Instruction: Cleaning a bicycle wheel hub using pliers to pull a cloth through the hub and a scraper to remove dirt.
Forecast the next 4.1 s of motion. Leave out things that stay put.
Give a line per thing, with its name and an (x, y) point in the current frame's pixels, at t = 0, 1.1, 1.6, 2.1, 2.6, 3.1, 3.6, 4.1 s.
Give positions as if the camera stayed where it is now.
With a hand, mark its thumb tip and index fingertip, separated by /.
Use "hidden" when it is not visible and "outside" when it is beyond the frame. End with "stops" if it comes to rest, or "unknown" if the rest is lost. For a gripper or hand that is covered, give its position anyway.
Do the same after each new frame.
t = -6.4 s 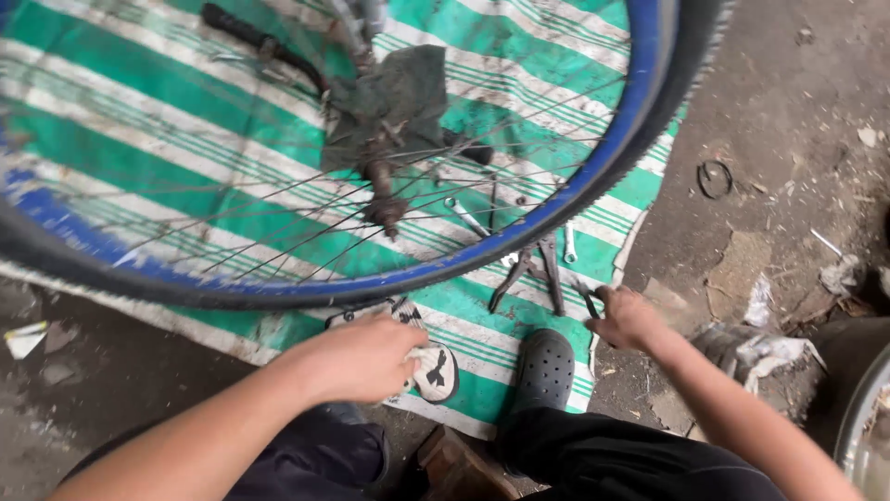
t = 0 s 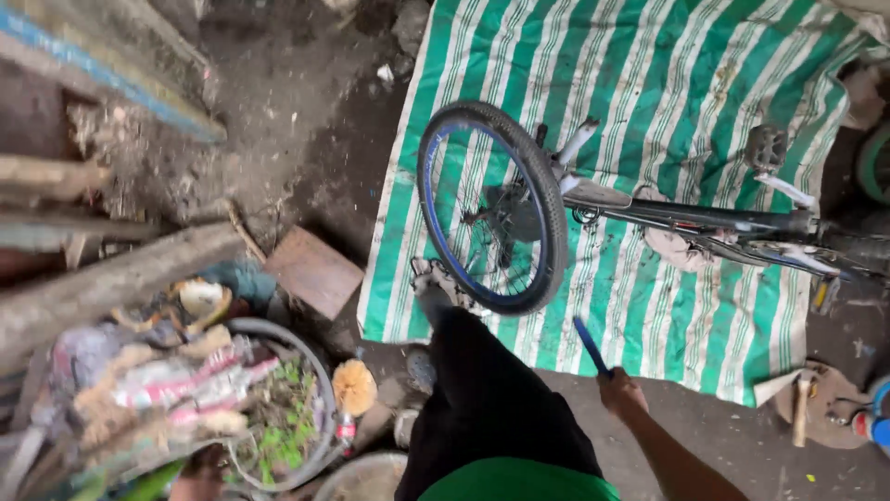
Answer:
blue scraper brush: (592, 349) (418, 351) (421, 290) (458, 276) (455, 282) (465, 256) (481, 252) (478, 256)
left hand: (236, 452)/(240, 436) (344, 92)/(342, 97) (386, 193)/(383, 194) (466, 192)/(475, 187) (479, 185)/(488, 173) (481, 174)/(495, 156) (472, 179)/(489, 167) (467, 186)/(487, 172)
right hand: (597, 374)/(605, 373) (404, 363)/(389, 364) (415, 304)/(407, 304) (451, 285)/(440, 289) (446, 290)/(434, 290) (450, 265)/(445, 269) (471, 257)/(463, 259) (468, 259)/(458, 264)

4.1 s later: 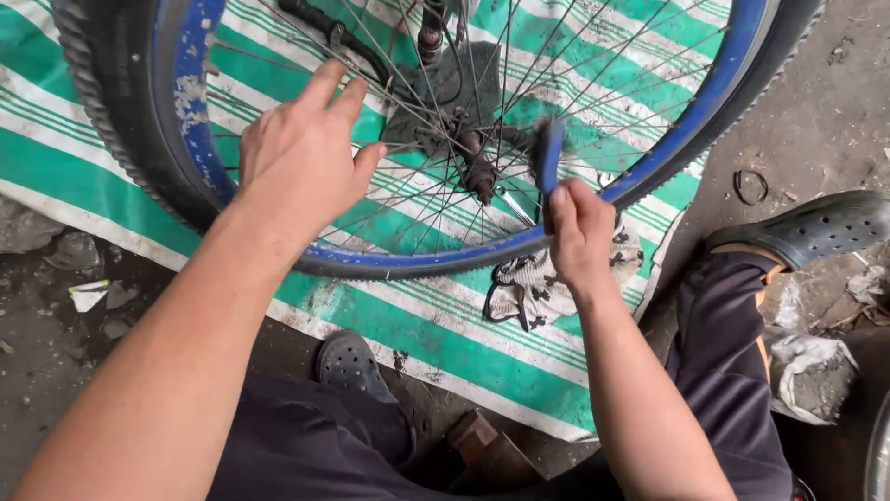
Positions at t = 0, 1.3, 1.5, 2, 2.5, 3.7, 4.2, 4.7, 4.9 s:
blue scraper brush: (549, 170) (538, 182) (507, 247) (515, 253) (520, 224) (511, 236) (530, 209) (514, 173) (541, 197)
left hand: (381, 146)/(357, 78) (396, 159)/(370, 86) (396, 157)/(370, 91) (402, 164)/(374, 99) (404, 163)/(375, 104) (393, 171)/(379, 116) stops
right hand: (554, 196)/(550, 224) (545, 215)/(540, 241) (529, 252)/(539, 275) (527, 260)/(530, 285) (529, 241)/(530, 266) (525, 247)/(520, 264) (532, 234)/(523, 252) (522, 208)/(524, 228) (552, 209)/(568, 224)

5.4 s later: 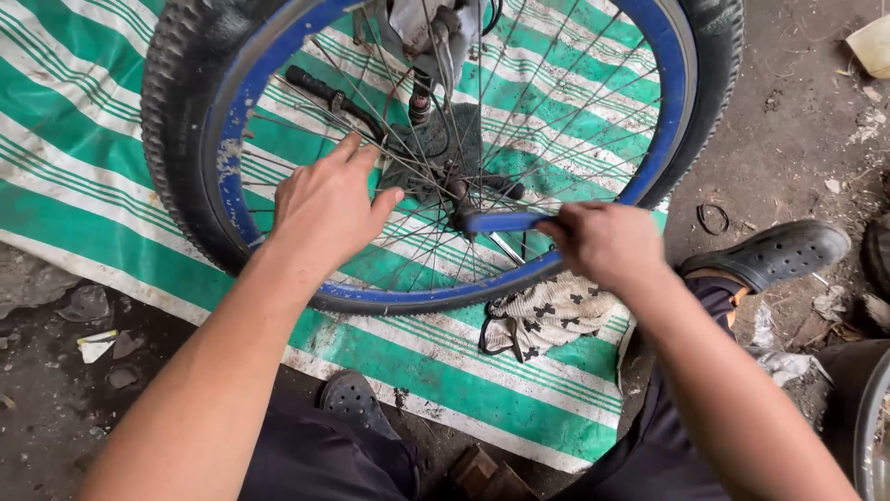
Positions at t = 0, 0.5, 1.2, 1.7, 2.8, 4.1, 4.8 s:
blue scraper brush: (515, 221) (548, 199) (434, 238) (539, 196) (507, 212) (460, 270) (458, 274)
left hand: (390, 194)/(369, 149) (354, 118)/(354, 134) (356, 115)/(359, 133) (359, 114)/(361, 129) (372, 111)/(372, 129) (365, 108)/(366, 120) (364, 110)/(363, 125)
right hand: (541, 220)/(568, 234) (569, 207)/(604, 213) (458, 241)/(496, 249) (573, 205)/(586, 209) (526, 218)/(547, 224) (460, 297)/(458, 320) (454, 306)/(453, 328)

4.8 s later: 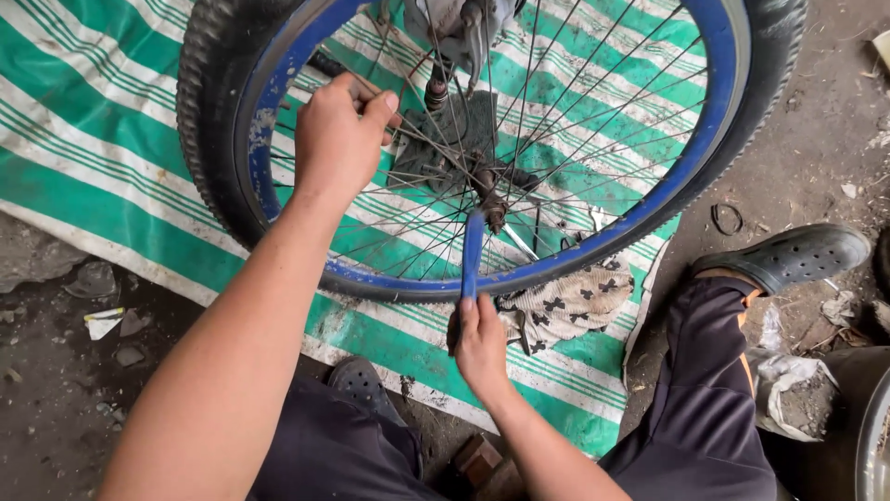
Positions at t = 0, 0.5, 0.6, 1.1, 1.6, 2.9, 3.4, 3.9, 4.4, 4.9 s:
blue scraper brush: (470, 267) (465, 266) (462, 272) (454, 264) (463, 271) (456, 276) (446, 269) (459, 273) (494, 266) (513, 241)
left hand: (386, 97)/(384, 113) (380, 98)/(379, 113) (380, 99)/(378, 116) (378, 100)/(374, 113) (377, 102)/(374, 116) (380, 97)/(377, 112) (380, 95)/(378, 112) (384, 100)/(380, 117) (369, 123)/(356, 175) (328, 126)/(304, 162)
right hand: (464, 300)/(463, 322) (461, 295)/(458, 318) (462, 302)/(460, 326) (446, 286)/(436, 301) (453, 290)/(437, 303) (460, 286)/(442, 302) (443, 288)/(429, 302) (459, 300)/(457, 321) (502, 294)/(504, 303) (527, 264)/(540, 275)

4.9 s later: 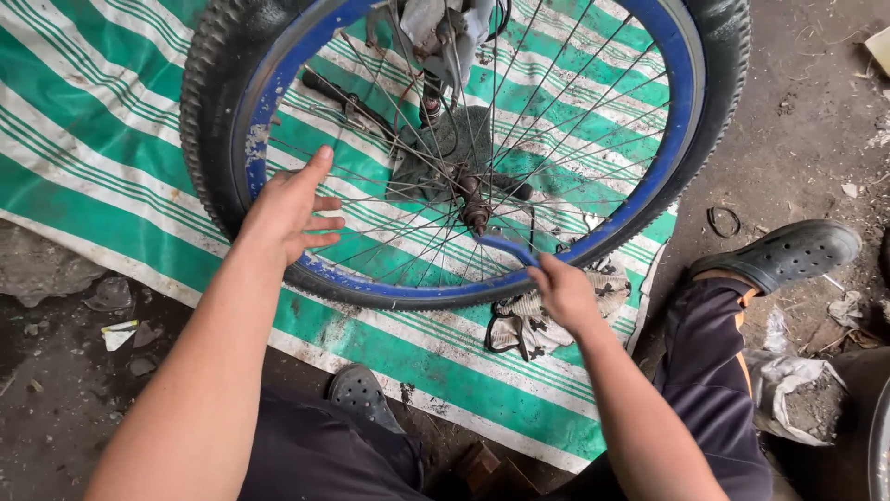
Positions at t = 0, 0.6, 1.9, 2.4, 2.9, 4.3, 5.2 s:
blue scraper brush: (513, 249) (578, 87) (563, 228) (507, 222) (494, 228) (574, 206) (557, 266)
bicycle wheel with blue rim: (466, 167) (471, 166) (446, 172) (450, 177) (447, 178) (450, 181) (482, 167)
left hand: (329, 143)/(310, 178) (307, 146)/(309, 170) (519, 76)/(496, 1) (307, 117)/(283, 134) (297, 118)/(297, 133) (308, 123)/(297, 135) (507, 100)/(488, 23)
right hand: (528, 271)/(541, 281) (558, 119)/(558, 121) (546, 227)/(535, 232) (511, 251)/(507, 268) (500, 255)/(498, 274) (550, 217)/(540, 233) (544, 265)/(532, 268)

